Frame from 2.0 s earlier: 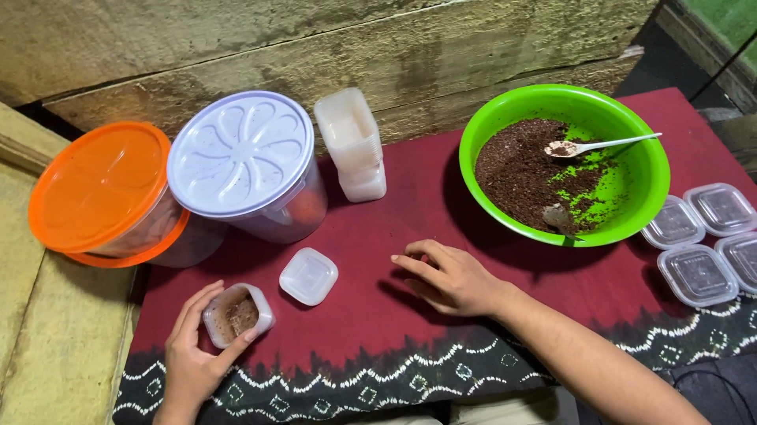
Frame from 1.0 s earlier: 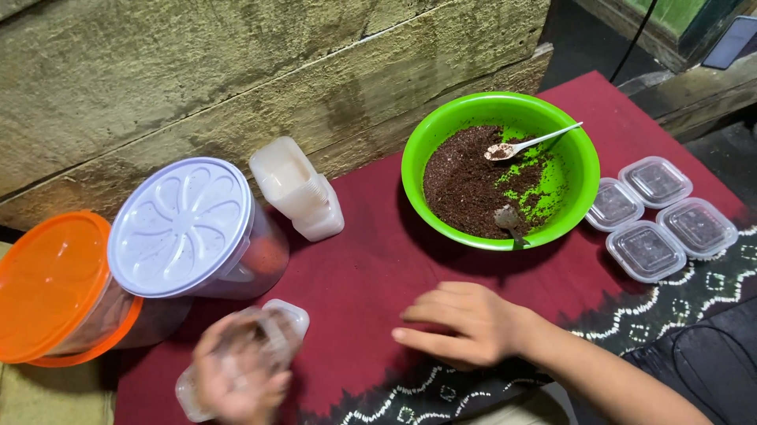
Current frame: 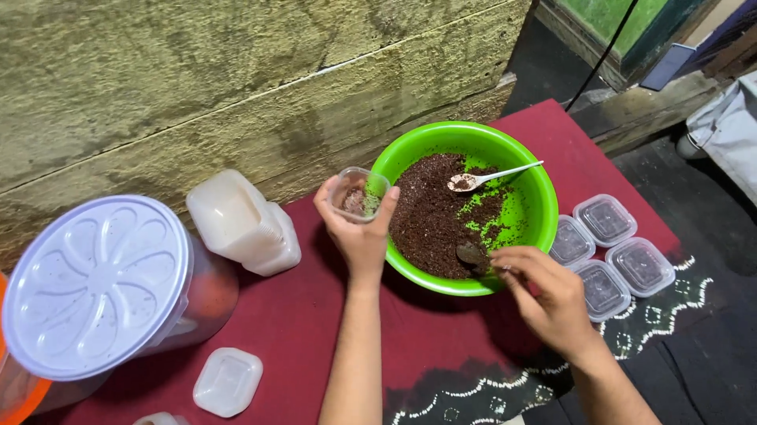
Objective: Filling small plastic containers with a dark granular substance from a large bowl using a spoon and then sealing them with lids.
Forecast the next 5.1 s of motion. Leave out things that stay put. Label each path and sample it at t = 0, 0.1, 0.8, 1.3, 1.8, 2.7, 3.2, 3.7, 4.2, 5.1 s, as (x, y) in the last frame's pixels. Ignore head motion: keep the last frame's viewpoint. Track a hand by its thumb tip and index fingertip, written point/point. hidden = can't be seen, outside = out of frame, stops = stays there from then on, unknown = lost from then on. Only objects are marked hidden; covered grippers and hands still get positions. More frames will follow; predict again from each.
small clear square plastic container: (358, 196) (358, 190) (347, 179) (374, 173) (388, 175) (433, 187) (432, 186) (402, 177) (404, 178) (439, 190)
metal spoon: (496, 267) (497, 260) (523, 227) (497, 234) (485, 225) (488, 211) (491, 220) (509, 214) (482, 233) (497, 213)
left hand: (392, 192)/(340, 180) (390, 188)/(342, 170) (387, 204)/(339, 152) (410, 195)/(371, 148) (419, 196)/(379, 151) (459, 206)/(419, 164) (458, 209)/(423, 162) (430, 193)/(387, 154) (432, 196)/(390, 156) (469, 211)/(427, 170)
right hand: (502, 274)/(492, 266) (509, 257)/(496, 251) (533, 225)/(528, 221) (488, 223)/(489, 226) (483, 216)/(480, 217) (510, 217)/(507, 213) (516, 232)/(512, 228) (515, 207)/(518, 208) (478, 228)/(475, 227) (517, 220)/(517, 217)

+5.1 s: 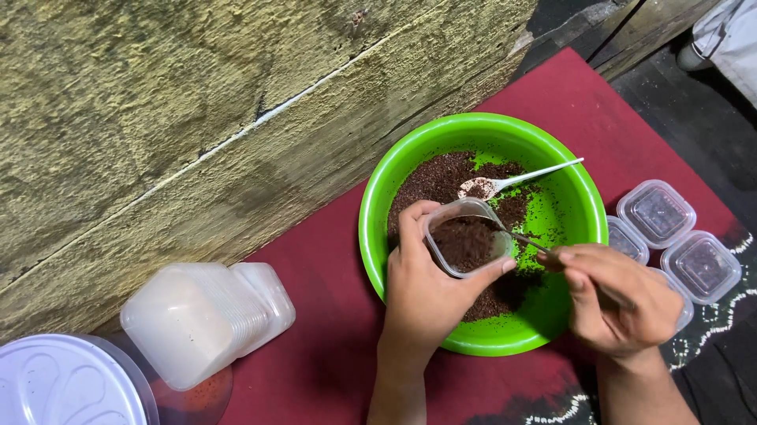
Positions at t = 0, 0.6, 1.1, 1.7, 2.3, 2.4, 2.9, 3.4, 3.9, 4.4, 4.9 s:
small clear square plastic container: (465, 238) (471, 244) (471, 244) (472, 244) (487, 242) (490, 244) (461, 254) (408, 269) (409, 263) stops
metal spoon: (539, 247) (540, 258) (543, 279) (544, 290) (545, 282) (557, 292) (597, 292) (585, 269) (517, 287) (498, 299) (535, 290)
left hand: (511, 266)/(443, 211) (510, 284)/(452, 211) (509, 280)/(453, 211) (506, 277)/(456, 209) (512, 274)/(471, 213) (517, 279)/(473, 213) (497, 286)/(444, 225) (449, 284)/(382, 241) (446, 282)/(378, 239) stops
right hand: (577, 267)/(572, 257) (583, 274)/(585, 266) (570, 308)/(581, 291) (575, 346)/(586, 318) (578, 322)/(587, 300) (591, 332)/(596, 306) (684, 333)/(665, 305) (601, 260)/(597, 252) (500, 283)/(501, 282) (478, 304)/(481, 303) (557, 304)/(554, 307)

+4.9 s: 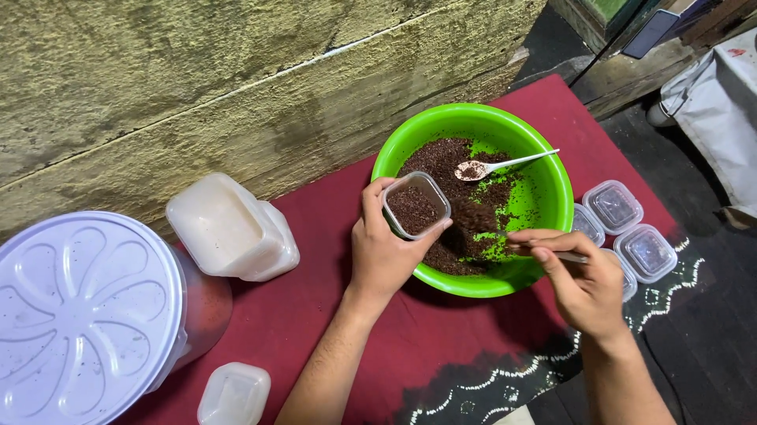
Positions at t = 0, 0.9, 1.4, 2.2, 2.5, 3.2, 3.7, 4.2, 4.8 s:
small clear square plastic container: (415, 205) (457, 232) (471, 241) (468, 239) (468, 237) (458, 231) (461, 232) (471, 242) (429, 215)
metal spoon: (517, 240) (503, 254) (543, 265) (536, 275) (511, 271) (501, 273) (522, 267) (524, 273) (574, 258)
left hand: (448, 223)/(394, 182) (487, 259)/(439, 204) (498, 279)/(456, 210) (497, 273)/(453, 209) (493, 268)/(452, 209) (484, 254)/(440, 207) (489, 261)/(446, 204) (500, 275)/(458, 210) (464, 241)/(412, 189)
right hand: (533, 251)/(530, 253) (509, 293)/(516, 283) (568, 316)/(570, 304) (563, 306)/(570, 299) (538, 297)/(545, 294) (506, 304)/(521, 293) (541, 290)/(552, 281) (545, 302)/(552, 285) (614, 293)/(620, 278)

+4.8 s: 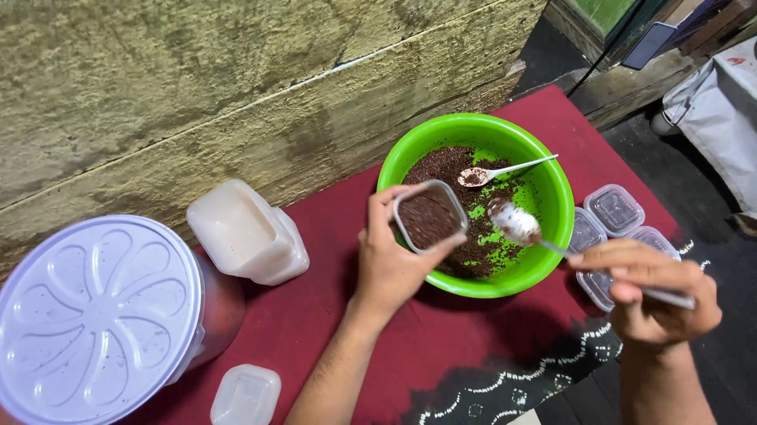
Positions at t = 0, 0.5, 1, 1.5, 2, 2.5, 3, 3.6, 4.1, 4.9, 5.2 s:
small clear square plastic container: (429, 216) (413, 209) (410, 206) (408, 206) (437, 219) (455, 230) (465, 238) (462, 236) (458, 229) (465, 237) (471, 242)
metal spoon: (570, 255) (528, 239) (492, 245) (499, 235) (541, 231) (505, 251) (529, 266) (507, 257) (500, 260) (502, 268) (528, 262)
left hand: (463, 240)/(412, 191) (447, 232)/(393, 185) (444, 230)/(387, 182) (443, 227)/(386, 183) (468, 244)/(418, 193) (484, 261)/(441, 204) (491, 277)/(454, 207) (491, 268)/(446, 204) (481, 254)/(439, 206) (487, 266)/(441, 208) (495, 279)/(453, 210)
right hand: (609, 287)/(614, 273) (534, 238)/(532, 233) (485, 255)/(478, 252) (507, 250)/(506, 250) (562, 249)/(565, 246) (517, 294)/(517, 281) (558, 302)/(556, 298) (533, 280)/(539, 275) (512, 291)/(530, 286) (520, 288)/(530, 283) (553, 284)/(562, 272)

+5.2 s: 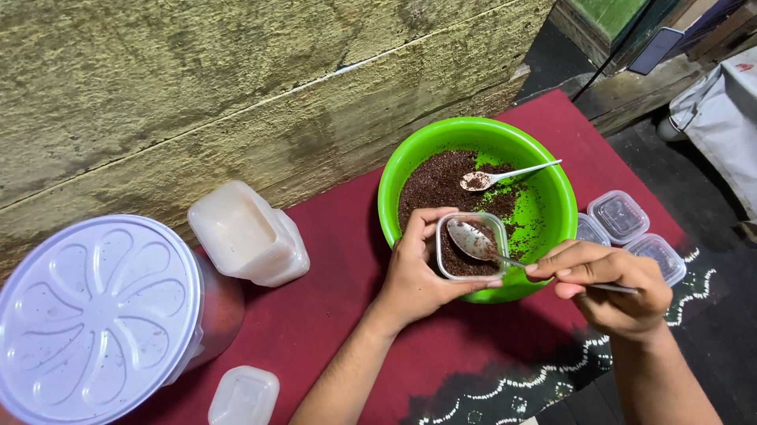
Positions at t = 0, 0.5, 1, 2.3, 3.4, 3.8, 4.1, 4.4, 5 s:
small clear square plastic container: (472, 247) (475, 264) (462, 267) (414, 219) (408, 204) (425, 212) (446, 224) (460, 233) (465, 238)
metal spoon: (530, 268) (536, 281) (521, 291) (559, 224) (499, 217) (524, 222) (553, 224) (534, 241) (520, 250)
left hand: (496, 285)/(455, 214) (482, 309)/(473, 220) (441, 289)/(481, 223) (410, 238)/(410, 184) (440, 234)/(390, 178) (461, 242)/(407, 185) (476, 252)/(431, 194) (487, 263)/(447, 203) (491, 276)/(455, 207)
right hand: (555, 290)/(564, 279) (567, 304)/(572, 291) (551, 310)/(559, 300) (574, 238)/(579, 234) (492, 217)/(491, 218) (553, 231)/(550, 234) (595, 241)/(592, 242) (573, 260)/(568, 257) (539, 308)/(542, 291)

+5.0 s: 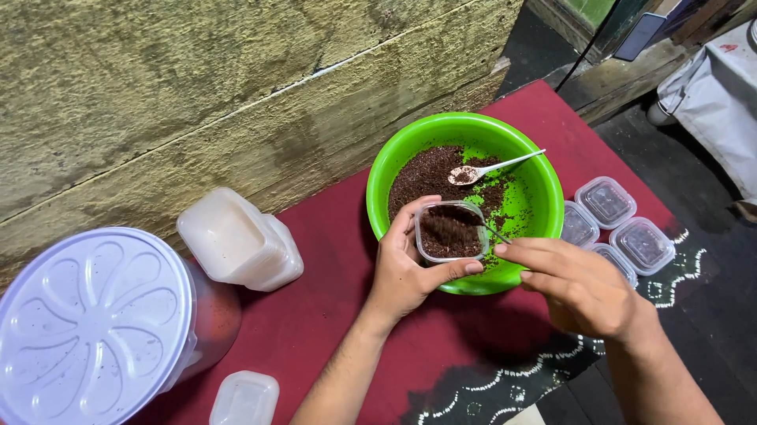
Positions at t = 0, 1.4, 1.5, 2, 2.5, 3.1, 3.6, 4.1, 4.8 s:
small clear square plastic container: (451, 231) (336, 348) (335, 347) (343, 353) stops
metal spoon: (504, 240) (365, 348) (364, 350) (376, 353) (383, 352) (382, 357) (383, 353) (379, 364) (370, 375)
left hand: (477, 266)/(440, 201) (364, 370)/(319, 320) (363, 371)/(320, 321) (368, 380)/(334, 325) (366, 384)/(333, 327) (365, 379)/(333, 328) (363, 380)/(336, 329) (366, 368)/(327, 332) (363, 355)/(324, 328)
right hand: (525, 296)/(526, 279) (380, 345)/(382, 345) (385, 354)/(386, 350) (404, 377)/(407, 359) (410, 373)/(413, 355) (409, 371)/(413, 360) (410, 359)/(414, 353) (402, 394)/(403, 379) (385, 417)/(391, 396)

